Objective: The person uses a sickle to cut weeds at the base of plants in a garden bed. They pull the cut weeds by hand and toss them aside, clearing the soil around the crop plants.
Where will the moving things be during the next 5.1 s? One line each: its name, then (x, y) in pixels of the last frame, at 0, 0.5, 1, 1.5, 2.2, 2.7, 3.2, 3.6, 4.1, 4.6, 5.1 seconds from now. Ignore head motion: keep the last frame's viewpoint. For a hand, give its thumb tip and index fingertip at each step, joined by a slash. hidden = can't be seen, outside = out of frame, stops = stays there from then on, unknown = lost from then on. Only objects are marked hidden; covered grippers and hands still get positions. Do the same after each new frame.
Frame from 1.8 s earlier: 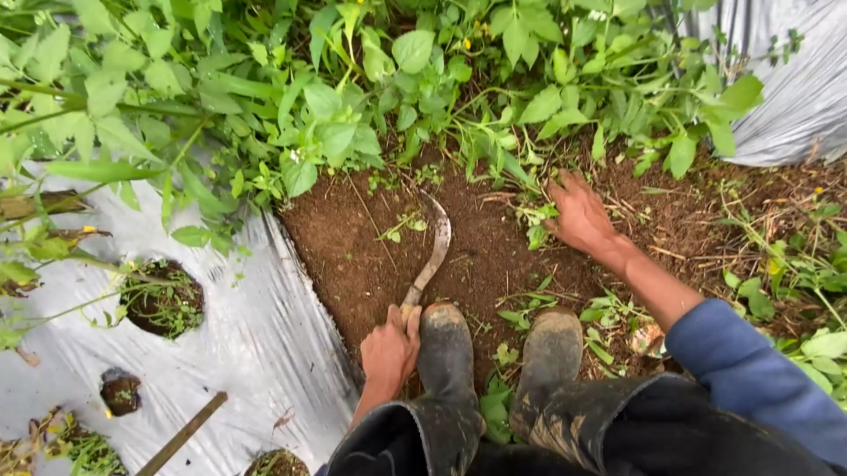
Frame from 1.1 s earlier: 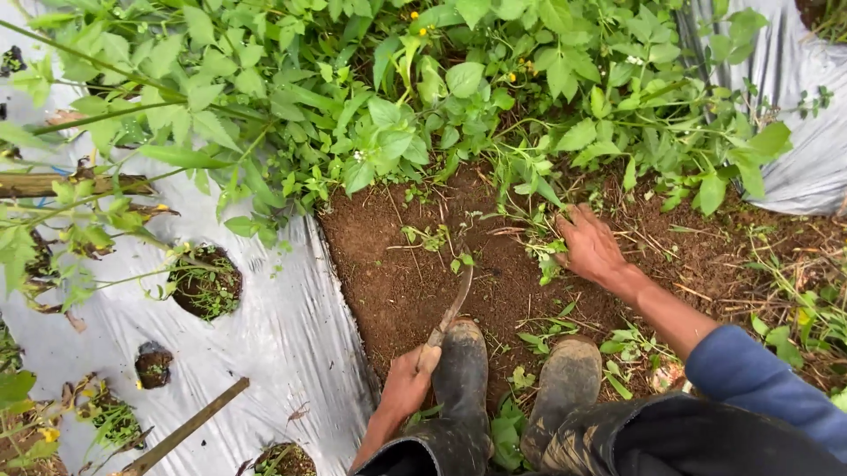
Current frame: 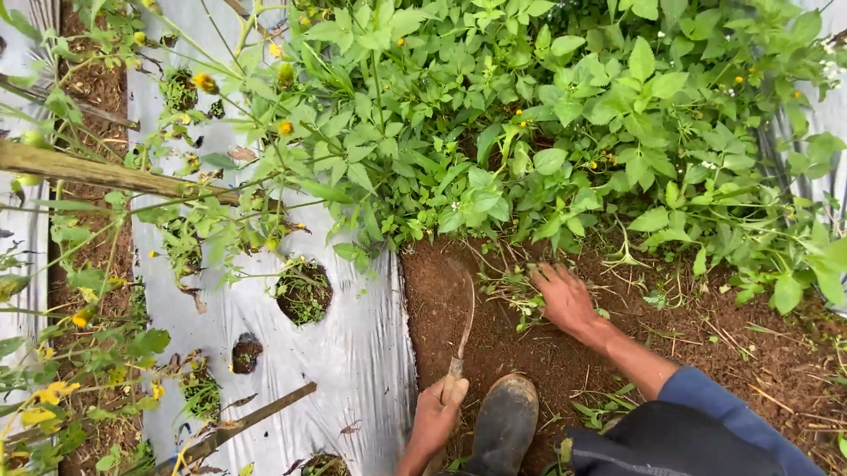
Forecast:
sickle with wooden handle: (457, 362) (494, 355) (527, 337) (521, 326) (518, 327) (522, 313) (516, 341) (507, 364) (468, 320) (504, 324) (525, 326)
small bunch of cut weeds: (519, 292) (567, 334) (647, 333) (656, 343) (658, 342) (660, 340) (652, 345) (594, 316) (556, 307) (606, 310) (593, 323)
left hand: (465, 381)/(457, 405) (492, 383)/(480, 384) (507, 354)/(502, 348) (504, 351)/(500, 343) (503, 345)/(496, 336) (507, 339)/(499, 336) (506, 357)/(498, 372) (495, 367)/(491, 406) (473, 346)/(470, 360) (498, 356)/(483, 356) (522, 360)/(505, 361)
right hand: (547, 301)/(532, 267) (582, 309)/(579, 289) (662, 365)/(674, 321) (662, 379)/(690, 337) (664, 380)/(691, 342) (666, 379)/(692, 341) (663, 378)/(685, 337) (618, 337)/(605, 291) (573, 330)/(567, 288) (620, 337)/(626, 279) (621, 350)/(612, 310)

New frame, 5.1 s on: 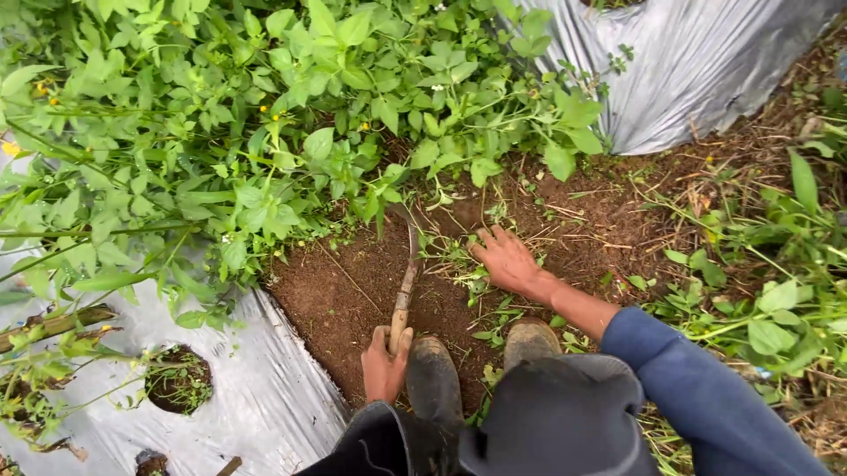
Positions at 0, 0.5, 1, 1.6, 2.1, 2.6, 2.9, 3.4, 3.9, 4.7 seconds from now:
sickle with wooden handle: (402, 299) (406, 302) (393, 284) (432, 246) (429, 238) (427, 230) (390, 274) (372, 273) (438, 200) (428, 233)
small bunch of cut weeds: (463, 262) (507, 221) (448, 241) (721, 250) outside hidden hidden hidden hidden hidden
bunch of leafy pulled weeds: hidden hidden hidden hidden hidden hidden hidden (546, 105) (554, 129) (530, 153)
left hand: (410, 331)/(402, 338) (409, 336)/(398, 342) (399, 324)/(391, 330) (433, 279)/(409, 274) unknown
right hand: (491, 273)/(470, 242) (514, 234)/(522, 200) (459, 249)/(455, 212) (744, 242)/(748, 240) (796, 237)/(797, 221) (650, 207)/(652, 205) (485, 207)/(491, 177) (460, 149)/(444, 97) (509, 157)/(512, 144) (503, 170)/(523, 218)

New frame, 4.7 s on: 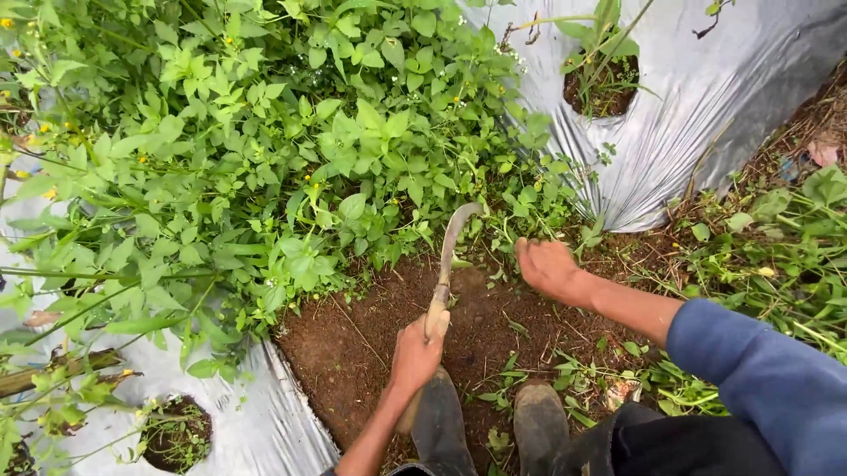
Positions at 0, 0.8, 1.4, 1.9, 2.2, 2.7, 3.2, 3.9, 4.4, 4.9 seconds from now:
sickle with wooden handle: (441, 292) (434, 345) (482, 278) (436, 351) (430, 305) (472, 257) (419, 331) (377, 316) stops
bunch of leafy pulled weeds: (540, 227) (535, 293) (575, 244) (555, 229) (578, 184) (570, 216) (573, 248) (545, 254) (551, 290) (535, 219)
left hand: (444, 319)/(443, 339) (436, 371)/(433, 385) (486, 306)/(468, 317) (441, 376)/(440, 383) (438, 329)/(440, 343) (470, 278)/(456, 293) (426, 352)/(424, 369) (384, 340)/(377, 351) stops
right hand: (513, 240)/(530, 282) (536, 303)/(535, 307) (549, 256)/(557, 278) (532, 255)/(531, 237) (552, 193)/(537, 168) (536, 232)/(550, 235) (554, 257)/(550, 245) (512, 227)/(521, 260) (518, 285)/(538, 292) (528, 214)/(535, 220)

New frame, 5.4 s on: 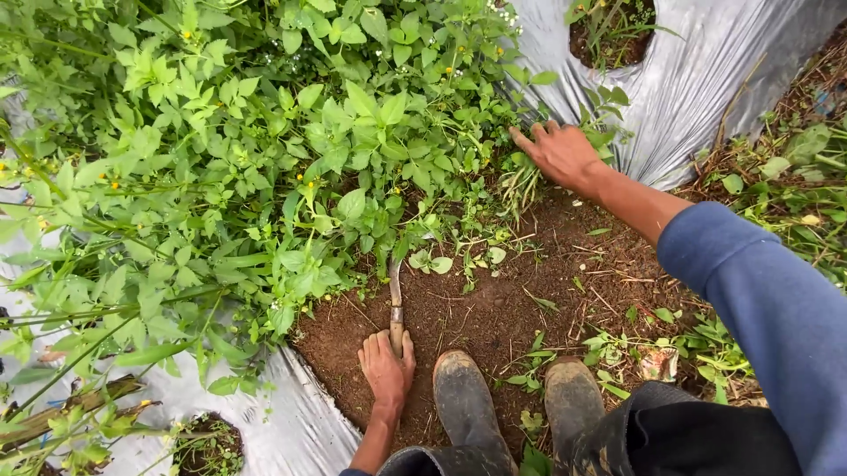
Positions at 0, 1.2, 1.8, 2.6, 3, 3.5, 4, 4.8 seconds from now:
bunch of leafy pulled weeds: (556, 156) (534, 142) (532, 227) (538, 286) (497, 309) (504, 239) (533, 233) (516, 223)
right hand: (536, 149)/(508, 126) (505, 151)/(526, 160) (512, 237)/(503, 221) (529, 295)/(534, 291) (482, 318)/(477, 315) (496, 236)/(466, 236) (518, 247)/(523, 245) (504, 225)/(472, 209)

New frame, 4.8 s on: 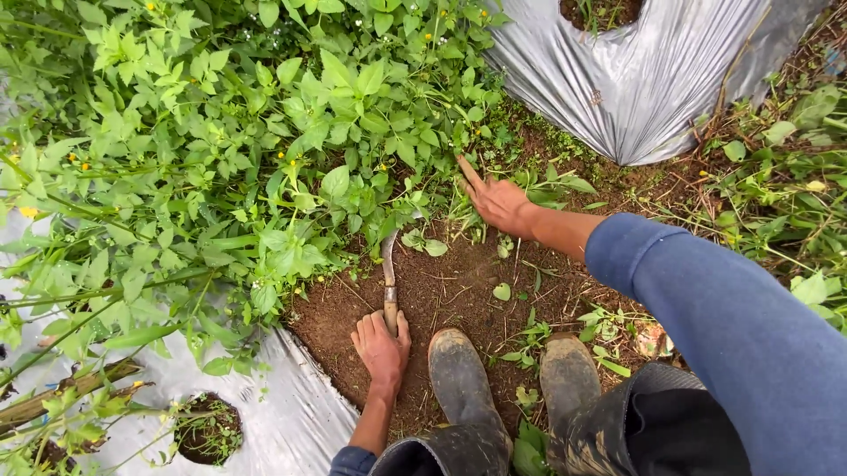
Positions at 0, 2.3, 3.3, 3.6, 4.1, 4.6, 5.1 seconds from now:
sickle with wooden handle: (390, 292) (462, 295) (488, 231) (480, 259) (481, 261) (473, 263) (483, 254)
bunch of leafy pulled weeds: (510, 198) (587, 240) (604, 235) stops
left hand: (399, 315)/(385, 317) (451, 311)/(444, 315) (489, 252)/(471, 262) (484, 284)/(463, 283) (472, 275)/(467, 289) (480, 282)/(458, 289) (480, 272)/(461, 268)
right hand: (497, 201)/(464, 185) (582, 233)/(574, 220) (613, 239)/(601, 234) (609, 231)/(602, 233) (603, 233)/(599, 226) (613, 246)/(597, 233) (616, 242)/(599, 228)

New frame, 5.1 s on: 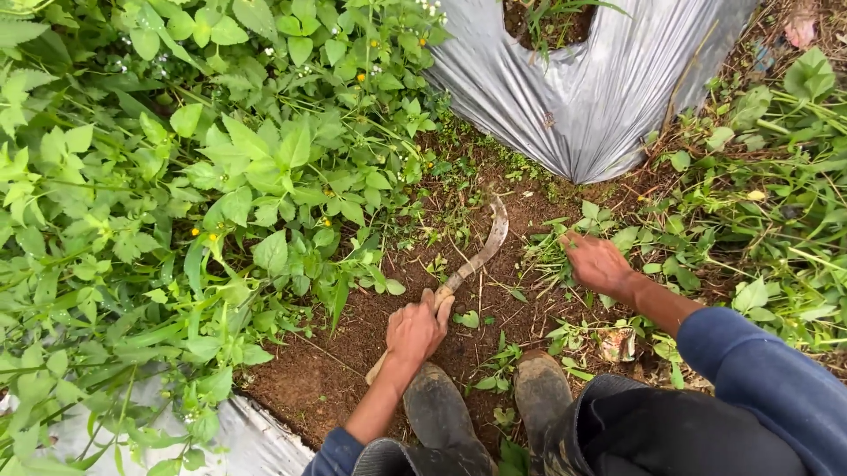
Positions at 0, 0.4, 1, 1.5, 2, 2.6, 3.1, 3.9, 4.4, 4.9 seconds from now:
sickle with wooden handle: (450, 284) (438, 293) (446, 315) (429, 315) (410, 338) (407, 341) (401, 359) (391, 403) (394, 358) (420, 314)
bunch of leafy pulled weeds: (564, 249) (565, 248) (565, 247) (565, 245) (562, 244) (557, 245) (505, 200) (461, 239) (492, 268) (517, 270)
left hand: (449, 306)/(428, 299) (443, 315)/(422, 312) (440, 336)/(425, 334) (428, 338)/(411, 343) (408, 362)/(394, 367) (403, 362)/(403, 365) (390, 375)/(404, 409) (388, 428)/(402, 451) (400, 393)/(392, 395) (427, 350)/(423, 349)
right hand: (580, 256)/(562, 241) (579, 260)/(560, 245) (586, 257)/(559, 235) (572, 251)/(560, 236) (575, 249)/(560, 235) (577, 262)/(561, 240) (502, 205)/(485, 173) (433, 278)/(393, 245) (483, 308)/(459, 286) (488, 302)/(502, 284)

